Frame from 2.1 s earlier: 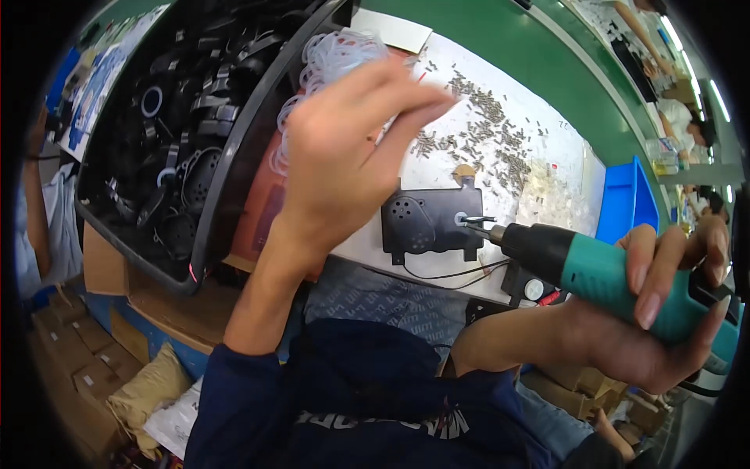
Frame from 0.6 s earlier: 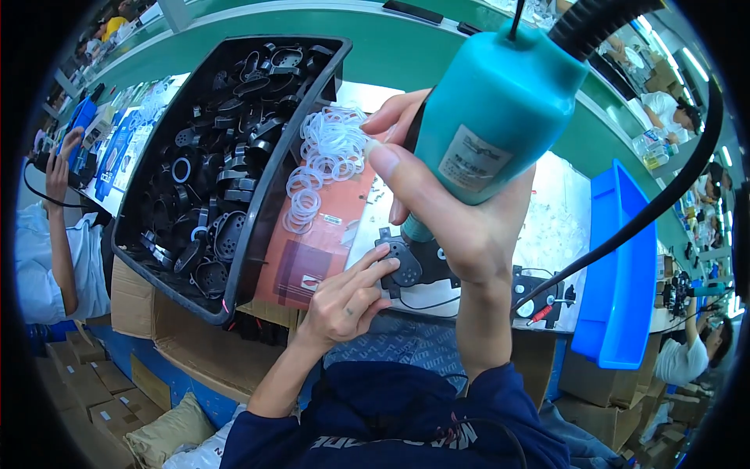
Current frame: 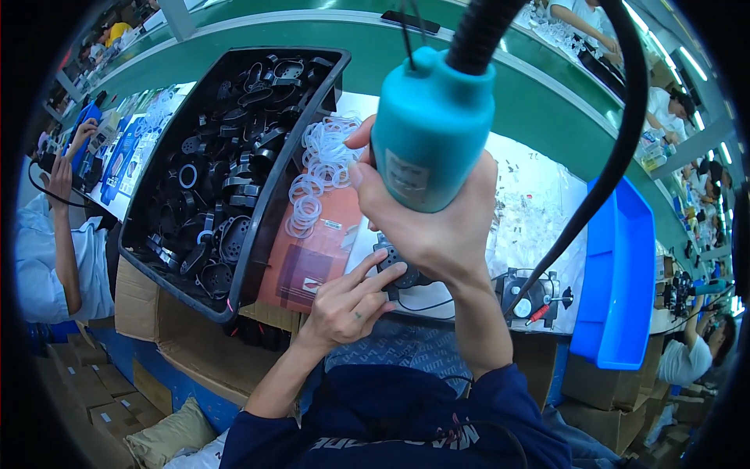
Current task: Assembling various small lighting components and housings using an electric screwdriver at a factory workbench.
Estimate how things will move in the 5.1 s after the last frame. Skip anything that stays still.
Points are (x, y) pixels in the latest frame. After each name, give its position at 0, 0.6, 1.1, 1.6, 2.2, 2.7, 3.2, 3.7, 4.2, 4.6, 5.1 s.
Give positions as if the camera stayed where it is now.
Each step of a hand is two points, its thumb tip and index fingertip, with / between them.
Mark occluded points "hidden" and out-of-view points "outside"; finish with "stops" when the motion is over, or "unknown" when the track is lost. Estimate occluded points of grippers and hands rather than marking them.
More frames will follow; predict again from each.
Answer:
teal electric screwdriver: (429, 138) (375, 165) (572, 268) (558, 375) (546, 379) (415, 299) (359, 266) (369, 253) (402, 300) (415, 307) (605, 386)
black motor housing with wire: (405, 270) (405, 270) (405, 270) (405, 270) (405, 270) (405, 270) (405, 270) (405, 270) (405, 270) (405, 270) (441, 173)
left hand: (396, 300)/(377, 296) (399, 297)/(379, 302) (413, 299)/(391, 298) (421, 322)/(405, 318) (427, 335)/(408, 317) (396, 292)/(407, 251) (391, 287)/(406, 256) (392, 286)/(406, 255) (409, 289)/(415, 256) (408, 285)/(416, 253) (399, 225)/(394, 181)
right hand: (355, 172)/(362, 145) (336, 209)/(348, 169) (554, 242)/(539, 217) (558, 401)/(561, 343) (551, 386)/(542, 338) (363, 257)/(370, 215) (312, 229)/(322, 204) (316, 226)/(332, 200) (350, 256)/(359, 235) (359, 272)/(372, 263) (623, 403)/(629, 376)

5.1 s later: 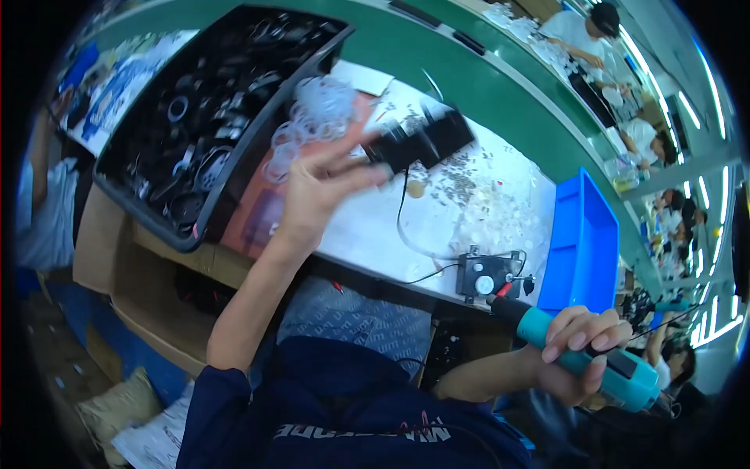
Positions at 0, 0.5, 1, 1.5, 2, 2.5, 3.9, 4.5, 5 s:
teal electric screwdriver: (577, 352) (572, 392) (558, 368) (541, 357) (525, 310) (523, 320) (542, 339) (452, 282) (405, 260)
black motor housing with wire: (422, 141) (435, 35) (395, 44) stops
black motor housing with wire: (486, 276) (445, 203) (459, 194) (388, 220) (402, 224) stops
translucent rubber ring: (177, 108) (177, 108) (177, 108) (177, 108) (177, 108) (177, 108) (434, 247) (413, 220) (409, 215)
left hand: (378, 175)/(378, 137) (443, 37)/(421, 23) (477, 198)/(458, 150) (343, 239)/(367, 166) (160, 142)/(156, 130) (176, 105)/(180, 90) (427, 231)/(435, 219) (405, 208)/(409, 193) (403, 180)/(409, 161)
right hand: (598, 368)/(601, 343) (562, 389)/(567, 377) (542, 365)/(550, 348) (531, 352)/(535, 337) (530, 293)/(530, 280) (516, 308)/(521, 293) (523, 337)/(534, 318) (420, 292)/(442, 247) (403, 270)/(417, 216)

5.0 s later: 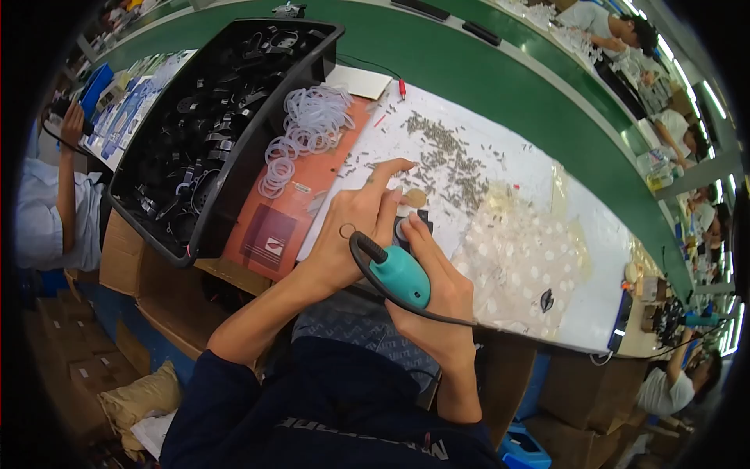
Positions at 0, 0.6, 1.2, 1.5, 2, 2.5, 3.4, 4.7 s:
teal electric screwdriver: (398, 276) (396, 284) (500, 301) (499, 299) (505, 296) (512, 296) (511, 307) (497, 314)
translucent rubber ring: (403, 227) (411, 233) (419, 239) stops
left hand: (395, 190)/(403, 168) (394, 184)/(405, 156) (249, 270)/(294, 252) (304, 291)/(312, 257) (326, 314)/(341, 264) (244, 301)/(253, 283) (201, 181)/(198, 170) (188, 181)/(190, 180)
right hand: (397, 285)/(410, 228) (401, 298)/(399, 260) (473, 293)/(489, 265) (471, 289)/(483, 259) (484, 285)/(491, 255) (495, 283)/(504, 255) (489, 295)/(500, 269) (464, 308)/(484, 279)

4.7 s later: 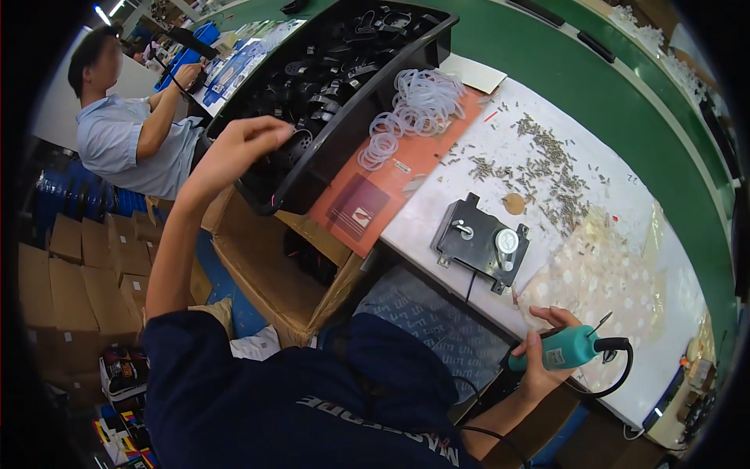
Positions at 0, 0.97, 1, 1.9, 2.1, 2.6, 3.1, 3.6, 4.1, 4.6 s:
teal electric screwdriver: (559, 349) (554, 351) (552, 349) (545, 347) (539, 346) (543, 348) (588, 367) (724, 270) (685, 248) (679, 252)
black perforated oval cover: (295, 145) (308, 129) (336, 141) (509, 255) (507, 255) (510, 257) (505, 253) stops
left hand: (286, 136)/(290, 136) (287, 128)/(288, 115) (312, 138)/(314, 125) (495, 266)/(525, 249) (494, 265)/(533, 246) (493, 272)/(563, 236) (516, 248)/(568, 184) (551, 207)/(554, 193) (559, 187)/(568, 175) (562, 205)/(580, 184)
right hand: (530, 332)/(559, 308) (524, 335)/(555, 311) (521, 332)/(553, 309) (513, 332)/(544, 310) (509, 333)/(539, 310) (512, 332)/(540, 312) (554, 348)/(586, 322) (721, 223)/(731, 206) (707, 225)/(709, 201) (713, 249)/(707, 210)

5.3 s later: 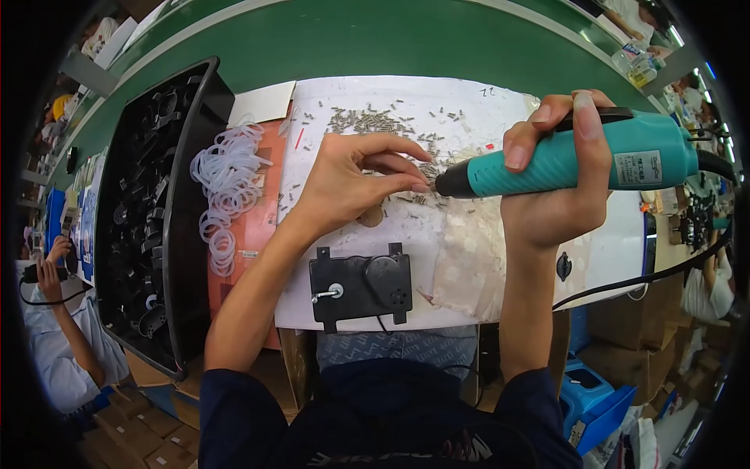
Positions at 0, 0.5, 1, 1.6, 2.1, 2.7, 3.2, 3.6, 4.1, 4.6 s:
teal electric screwdriver: (574, 161) (588, 189) (467, 389) (450, 360) (419, 388) (392, 416) (425, 403) (441, 401) (568, 390) (591, 313)
left hand: (417, 182)/(423, 156) (373, 173)/(385, 142) (410, 242)/(430, 235) (418, 256)/(447, 227) (422, 255)/(448, 226) (424, 252)/(450, 223) (425, 250)/(451, 221) (428, 251)/(449, 222) (406, 219)/(408, 160) (394, 223)/(415, 178)
right hand: (591, 109)/(573, 82) (638, 139)/(611, 89) (501, 399)/(465, 172) (416, 330)/(424, 164) (393, 375)/(416, 202) (362, 404)/(384, 250) (413, 387)/(461, 332) (407, 364)/(476, 324) (638, 417)/(660, 364) (671, 302)/(697, 200)

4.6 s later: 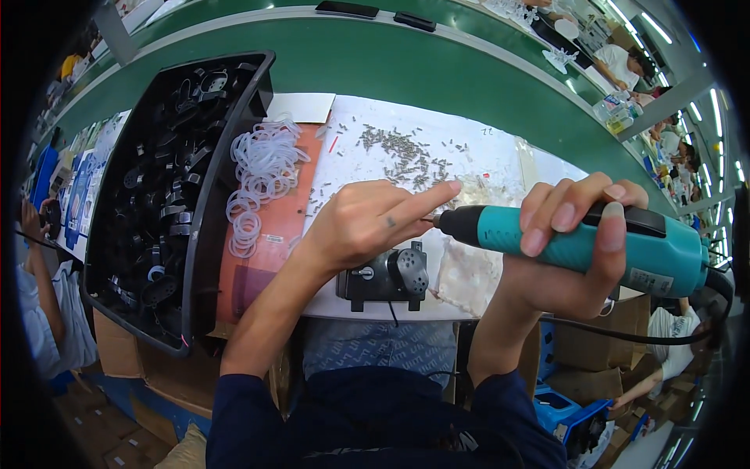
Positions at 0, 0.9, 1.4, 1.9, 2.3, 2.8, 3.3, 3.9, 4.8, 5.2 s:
teal electric screwdriver: (580, 243) (589, 211) (579, 187) (556, 172) (545, 168) (506, 160) (613, 256) (600, 315) (584, 237) (592, 269)
black motor housing with wire: (382, 276) (382, 276) (382, 276) (382, 276) (382, 276) (382, 276) (392, 267) (314, 61) hidden hidden
left hand: (421, 221)/(454, 181) (424, 239)/(441, 161) (368, 304)/(407, 272) (369, 307)/(407, 273) (369, 305)/(406, 273) (367, 305)/(401, 276) (375, 294)/(410, 235) (333, 36)/(316, 26) (253, 323)/(253, 321) (293, 241)/(288, 230)
right hand: (621, 225)/(627, 180) (590, 171)/(592, 147) (538, 169)/(547, 155) (522, 168)/(528, 156) (514, 168)/(518, 154) (471, 180)/(487, 157) (632, 241)/(615, 219) (611, 296)/(609, 285) (598, 201)/(590, 203) (609, 244)/(612, 231)

